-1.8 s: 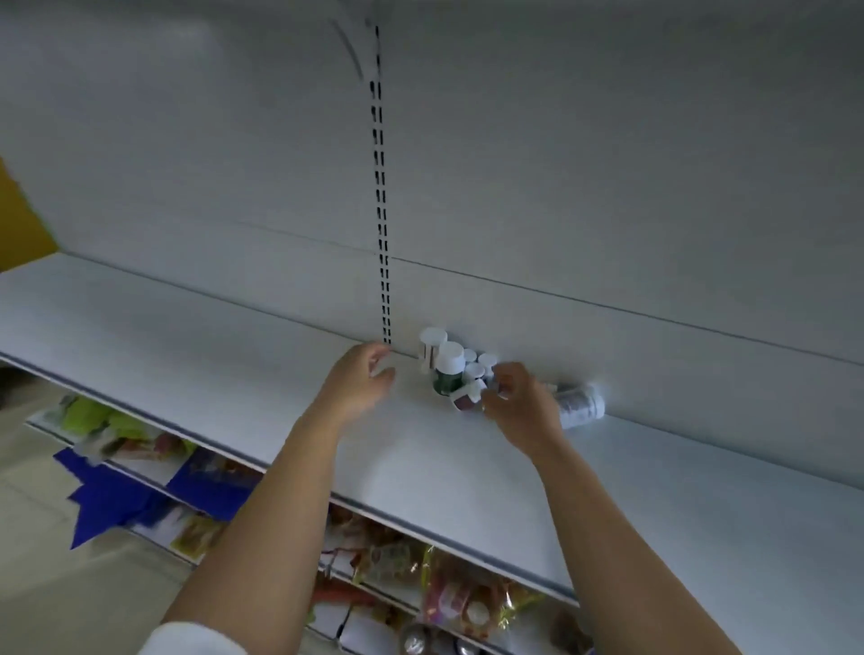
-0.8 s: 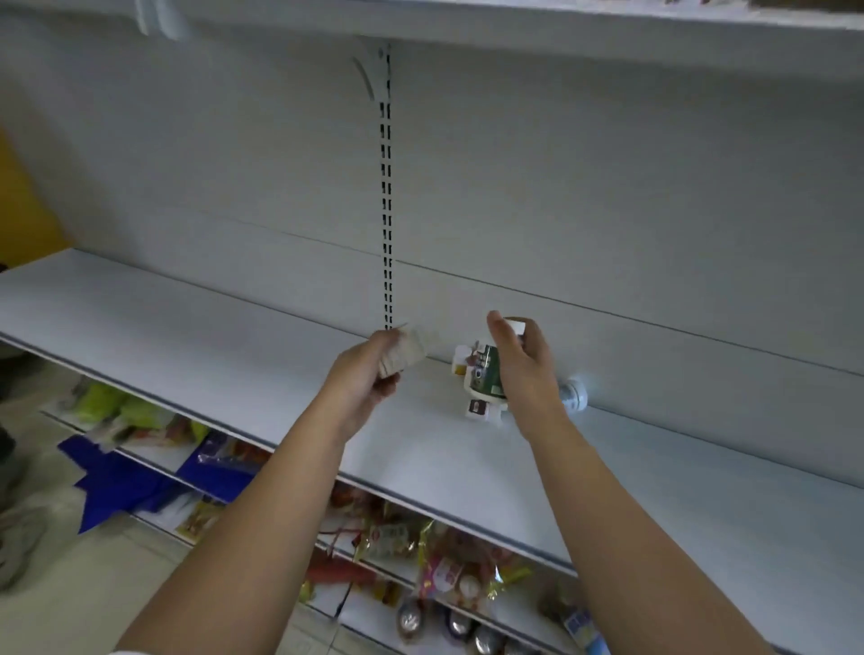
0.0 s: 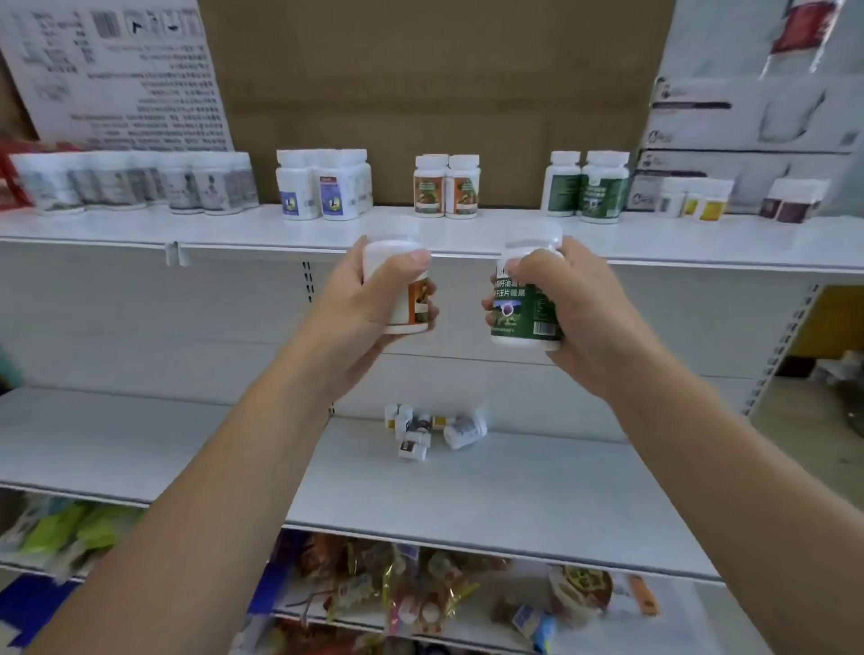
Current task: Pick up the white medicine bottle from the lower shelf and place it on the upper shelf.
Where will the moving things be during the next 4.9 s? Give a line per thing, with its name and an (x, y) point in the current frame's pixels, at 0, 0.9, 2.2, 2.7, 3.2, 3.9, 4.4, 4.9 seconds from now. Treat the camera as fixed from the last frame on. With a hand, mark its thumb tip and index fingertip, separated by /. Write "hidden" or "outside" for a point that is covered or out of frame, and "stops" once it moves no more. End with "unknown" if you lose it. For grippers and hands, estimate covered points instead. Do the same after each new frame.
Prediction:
white bottle with orange label: (400, 286) (431, 195) stops
white bottle with green label: (527, 294) (514, 201) (565, 194) stops
wide white bottle with grey label: (464, 431) (464, 431) (464, 431) (464, 431) (464, 431) (464, 431) (459, 428) (439, 411)
small bottle with maroon label: (413, 448) (413, 448) (413, 448) (413, 448) (413, 448) (413, 448) (418, 453) (390, 410)
left hand: (432, 255)/(422, 252) (440, 197)/(430, 167) (520, 230)/(519, 227) (503, 225)/(501, 213) (331, 292)/(339, 277) (348, 432)/(350, 419) (413, 458)/(421, 442) (384, 400)/(402, 400)
right hand: (501, 267)/(502, 254) (505, 191)/(509, 168) (564, 200)/(565, 154) (557, 198)/(554, 158) (472, 311)/(477, 275) (461, 439)/(470, 428) (451, 422)/(470, 424) (439, 388)/(426, 397)

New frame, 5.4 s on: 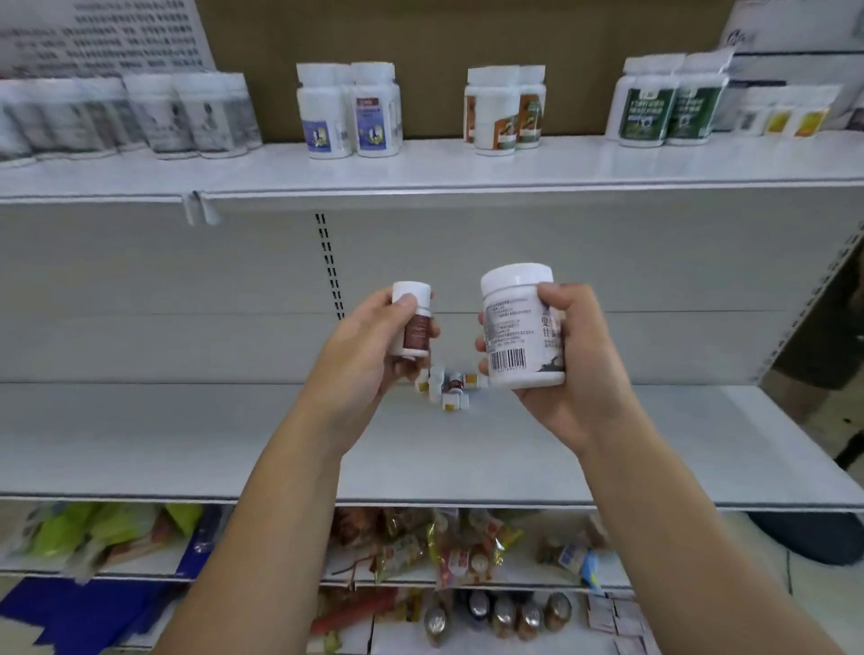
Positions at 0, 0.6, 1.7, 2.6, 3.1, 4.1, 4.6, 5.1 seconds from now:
wide white bottle with grey label: (521, 327) (500, 77) (174, 119) (199, 134) stops
small bottle with maroon label: (412, 320) (384, 109) (97, 143) (320, 122) (588, 105) outside outside outside
left hand: (411, 301)/(434, 302) (386, 91)/(398, 83) (106, 136)/(110, 123) (335, 113)/(338, 103) (604, 98)/(600, 89) outside outside outside
right hand: (528, 291)/(483, 296) (503, 33)/(479, 30) (155, 119)/(143, 72) (361, 149)/(368, 132) (619, 143)/(603, 128) outside outside outside

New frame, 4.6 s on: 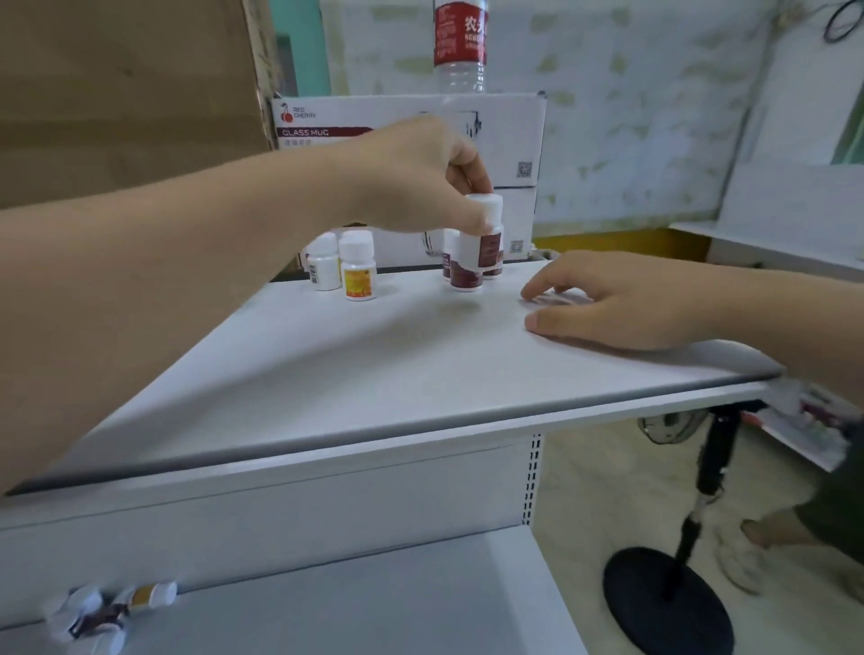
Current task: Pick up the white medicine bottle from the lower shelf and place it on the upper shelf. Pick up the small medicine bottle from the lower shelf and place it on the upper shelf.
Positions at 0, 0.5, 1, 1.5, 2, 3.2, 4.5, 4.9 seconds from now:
small bottle with maroon label: (479, 234) (502, 259) stops
small bottle with yellow label: (61, 611) (61, 611) (61, 611) (61, 611) (61, 611) (56, 615) outside outside
small bottle with yellow label: (99, 644) (99, 644) (99, 644) (99, 644) (99, 644) (96, 650) outside outside
left hand: (502, 222)/(499, 200) (512, 250)/(514, 228) (499, 244)/(493, 195) (252, 351)/(264, 323) outside (24, 638)/(49, 601) unknown
right hand: (515, 313)/(508, 294) (538, 311)/(522, 296) (538, 310)/(536, 308) (465, 345)/(451, 297) outside outside/(109, 635) outside outside

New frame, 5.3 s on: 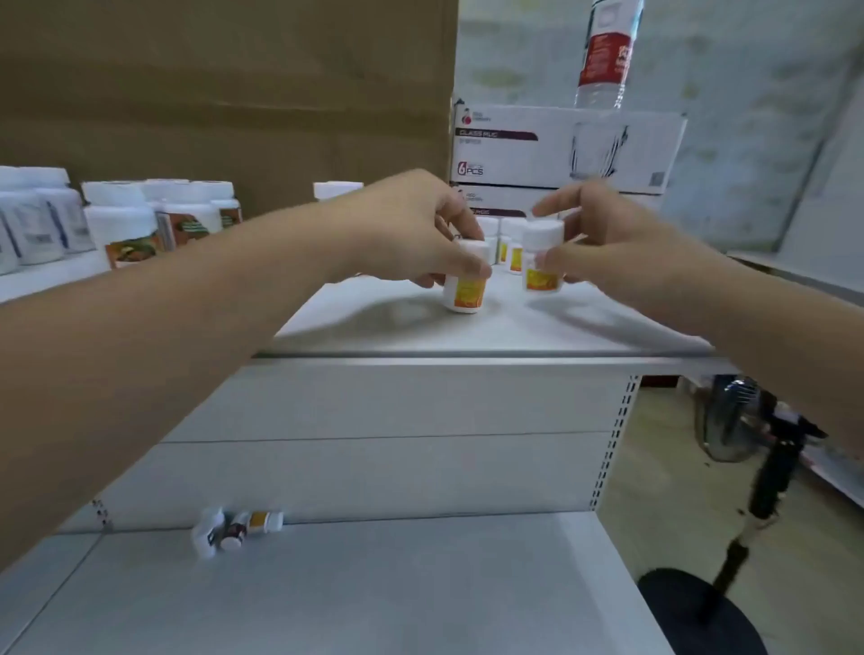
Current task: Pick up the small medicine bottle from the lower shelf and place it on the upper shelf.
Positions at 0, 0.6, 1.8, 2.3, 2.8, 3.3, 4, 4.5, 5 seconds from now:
small bottle with yellow label: (466, 277) (501, 250) stops
small bottle with maroon label: (204, 542) (204, 542) (204, 542) (204, 542) (204, 542) (204, 532) (113, 556) outside (303, 307)
small bottle with yellow label: (265, 521) (265, 521) (265, 521) (265, 521) (265, 521) (262, 523) (221, 538) (127, 546) (443, 330)
left hand: (493, 260)/(483, 243) (498, 271)/(489, 262) (170, 346)/(190, 313) outside (105, 603)/(108, 577) (208, 538)/(200, 524) (111, 567)/(114, 553) outside/(20, 499) (311, 285)/(336, 263)
right hand: (528, 262)/(530, 227) (530, 273)/(534, 227) (470, 356)/(477, 316) outside/(264, 623) (285, 584)/(286, 570) (268, 537)/(276, 510) (224, 531)/(225, 519) (119, 508)/(89, 471) (427, 300)/(415, 266)

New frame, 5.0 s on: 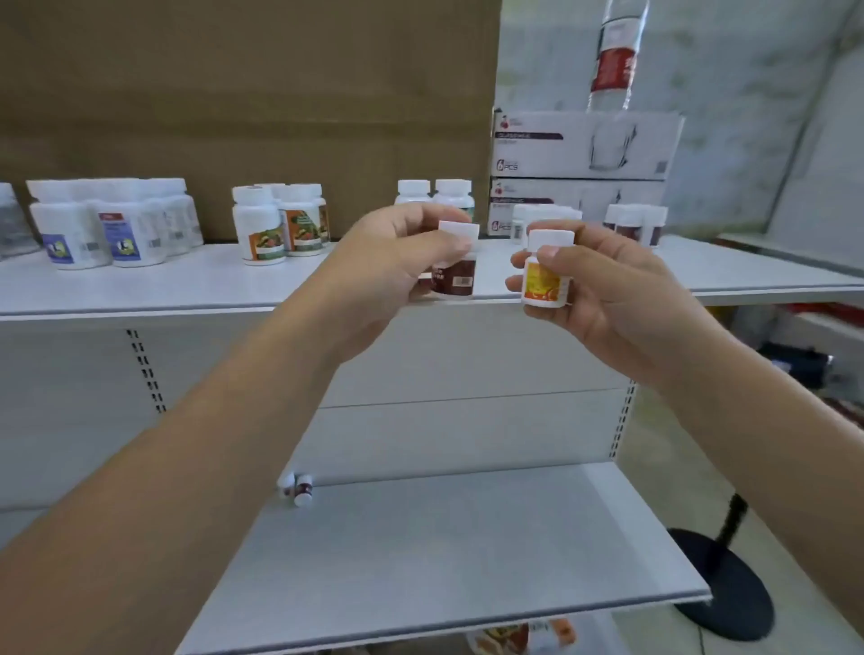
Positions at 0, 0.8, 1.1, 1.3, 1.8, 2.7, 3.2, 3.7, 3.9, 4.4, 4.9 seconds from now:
small bottle with maroon label: (455, 259) (531, 238) (515, 238) (517, 237) (592, 225) (642, 228) stops
small bottle with yellow label: (547, 269) (587, 241) (555, 235) stops
left hand: (463, 244)/(474, 230) (540, 232)/(535, 222) (528, 230)/(519, 221) (531, 226)/(522, 217) (610, 220)/(599, 206) (652, 224)/(651, 204) (572, 229)/(572, 229) (287, 330)/(294, 296) (196, 439)/(212, 402) (173, 578)/(187, 543) (253, 506)/(247, 492)
right hand: (538, 250)/(526, 230) (583, 242)/(568, 215) (549, 233)/(537, 203) (544, 232)/(536, 202) (652, 254)/(635, 244) (712, 255)/(684, 253) (682, 252)/(658, 240) (530, 317)/(512, 291) (470, 404)/(460, 367) (349, 557)/(344, 541) (321, 498)/(327, 490)

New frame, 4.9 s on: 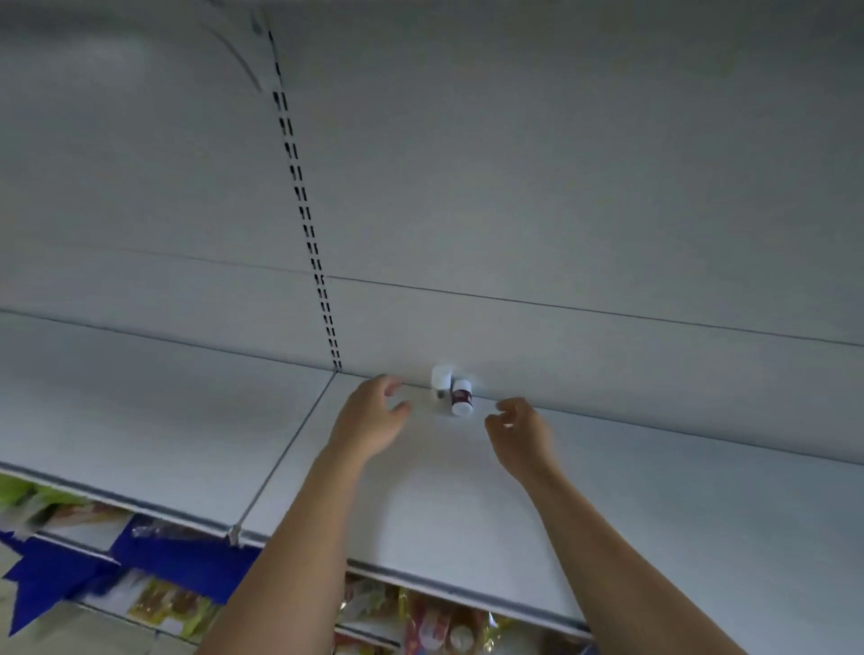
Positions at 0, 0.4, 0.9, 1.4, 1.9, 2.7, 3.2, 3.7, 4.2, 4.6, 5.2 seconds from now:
small bottle with yellow label: (441, 382) (444, 385) (405, 374) hidden hidden outside outside outside outside outside hidden
small bottle with maroon label: (462, 397) (460, 405) (487, 369) hidden hidden hidden outside outside outside stops
left hand: (408, 405)/(399, 385) (450, 382)/(441, 379) (417, 345)/(422, 356) unknown
right hand: (491, 418)/(495, 409) (452, 398)/(468, 402) (476, 357)/(473, 369) unknown

